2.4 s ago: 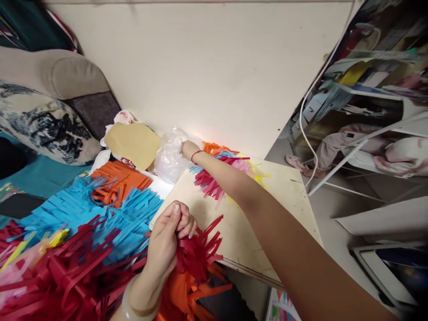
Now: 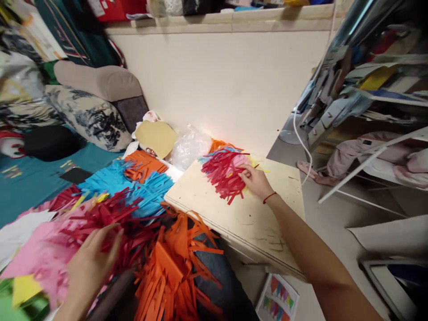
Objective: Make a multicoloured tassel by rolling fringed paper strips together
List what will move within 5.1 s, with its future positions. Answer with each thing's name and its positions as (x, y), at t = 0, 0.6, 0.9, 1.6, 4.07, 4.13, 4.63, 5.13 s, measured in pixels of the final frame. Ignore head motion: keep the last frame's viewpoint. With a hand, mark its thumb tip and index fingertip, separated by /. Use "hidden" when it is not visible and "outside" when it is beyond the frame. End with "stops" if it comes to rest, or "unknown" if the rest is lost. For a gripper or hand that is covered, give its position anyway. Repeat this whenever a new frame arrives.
stack of pink fringed paper: (43, 251) (43, 251) (50, 263) (93, 229) (107, 233) stops
stack of yellow fringed paper: (25, 290) (7, 286) (21, 289) (45, 256) (73, 237) (72, 233) (74, 237) (74, 237)
left hand: (123, 232)/(121, 227) (33, 264)/(22, 270) (32, 249)/(21, 260) (125, 227)/(125, 228) outside outside outside outside
right hand: (244, 172)/(240, 167) (178, 219)/(171, 220) (112, 258)/(110, 258) (127, 223)/(120, 221) (57, 252)/(70, 248) (30, 267)/(43, 264) outside (19, 317)/(15, 306)

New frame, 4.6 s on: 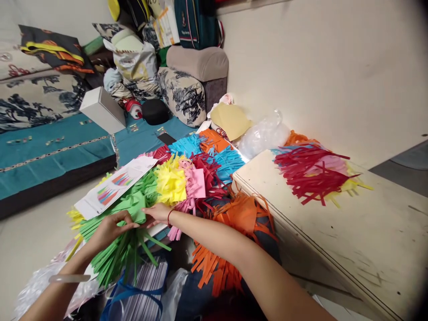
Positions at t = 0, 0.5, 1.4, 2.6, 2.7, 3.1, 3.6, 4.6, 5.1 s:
left hand: (140, 223)/(129, 228) (140, 232)/(132, 230) (134, 226)/(131, 232) (135, 230)/(133, 235) (133, 233)/(131, 237) (129, 232)/(128, 237) (130, 229)/(128, 233) (125, 225)/(123, 228) (132, 231)/(130, 229)
right hand: (137, 211)/(139, 219) (143, 216)/(141, 209) (134, 227)/(135, 225) (141, 221)/(138, 220) (142, 223)/(139, 225) (137, 229)/(142, 228) (138, 231)/(139, 227) (133, 232)/(136, 224) (142, 217)/(140, 214)

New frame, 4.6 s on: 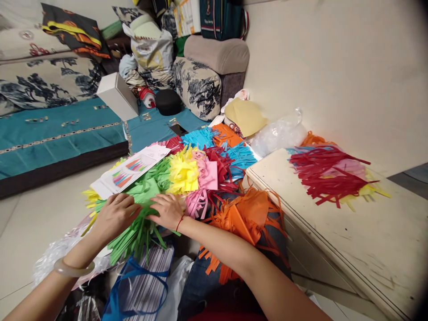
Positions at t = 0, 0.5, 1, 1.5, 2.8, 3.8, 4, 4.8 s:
green fringed paper sheet: hidden (148, 192) (135, 188) (137, 182) (190, 156) (324, 225) (330, 228) (323, 229)
left hand: (141, 208)/(138, 210) (147, 214)/(145, 212) (143, 203)/(140, 202) (143, 193)/(140, 186) (130, 192)/(129, 181) (323, 250)/(330, 252) (323, 248)/(326, 250) (326, 244)/(313, 246)
right hand: (146, 215)/(149, 209) (155, 203)/(153, 199) (142, 181)/(136, 176) (143, 176)/(137, 170) (219, 142)/(214, 137) (413, 273)/(423, 252) outside (327, 261)/(326, 238)

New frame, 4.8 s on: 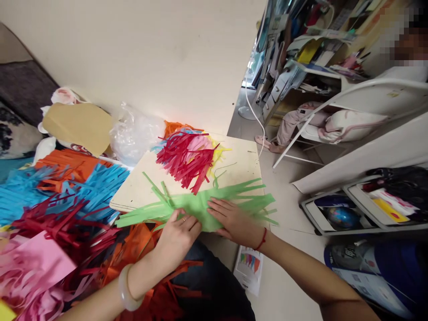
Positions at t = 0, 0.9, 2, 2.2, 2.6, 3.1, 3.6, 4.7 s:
green fringed paper sheet: (199, 208) (203, 204) (208, 205) (209, 206) (209, 203) (207, 205) (205, 204) (209, 208)
left hand: (200, 224)/(197, 231) (200, 217)/(199, 223) (207, 223)/(211, 214) (201, 211)/(205, 213) (197, 214)/(204, 215) (196, 218)/(201, 223) (195, 208)/(193, 212) (196, 216)/(209, 197)
right hand: (211, 232)/(205, 212) (215, 215)/(208, 214) (220, 211)/(213, 206) (219, 207)/(214, 205) (283, 192)/(274, 186) (196, 177)/(187, 175) (216, 192)/(221, 199) (214, 189)/(219, 193)

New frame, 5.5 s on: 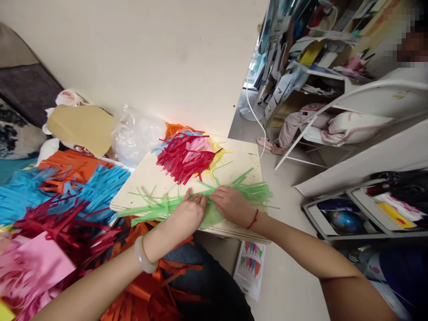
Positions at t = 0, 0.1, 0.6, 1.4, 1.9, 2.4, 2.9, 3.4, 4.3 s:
green fringed paper sheet: (209, 209) (210, 210) (209, 212) (200, 207) (207, 212) (210, 204) (211, 204) (209, 208) (205, 210)
left hand: (199, 208)/(204, 202) (200, 205)/(205, 201) (198, 205)/(204, 201) (184, 200)/(181, 208) (194, 208)/(206, 196) (198, 203)/(204, 199) (200, 202)/(202, 203) (199, 200)/(203, 199) (185, 206)/(190, 203)
right hand: (213, 203)/(210, 201) (213, 203)/(211, 200) (209, 202)/(208, 201) (211, 191)/(216, 193) (210, 192)/(214, 193) (236, 183)/(238, 182) (245, 169)/(240, 169) (211, 199)/(207, 195) (214, 193)/(216, 195)

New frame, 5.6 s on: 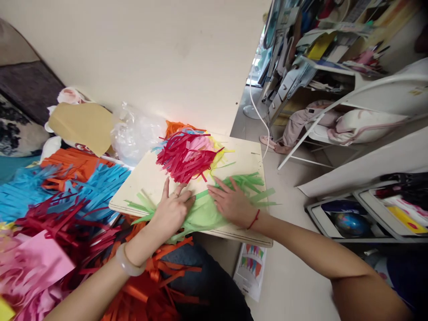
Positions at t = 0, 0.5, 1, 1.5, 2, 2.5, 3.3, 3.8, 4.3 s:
green fringed paper sheet: (203, 210) (204, 212) (202, 211) (200, 212) (201, 210) (200, 208) (204, 207) (209, 203) (206, 196)
left hand: (186, 203)/(195, 202) (193, 195)/(195, 201) (188, 198)/(187, 201) (185, 197)/(182, 201) (184, 197)/(181, 202) (185, 194)/(186, 195) (184, 195)/(185, 205) (194, 190)/(197, 190) (190, 178)/(196, 174)
right hand: (214, 202)/(207, 193) (200, 195)/(202, 196) (209, 191)/(212, 192) (210, 191)/(213, 192) (212, 187)/(214, 190) (209, 184)/(209, 185) (216, 188)/(210, 189) (204, 186)/(204, 187) (202, 178)/(198, 177)

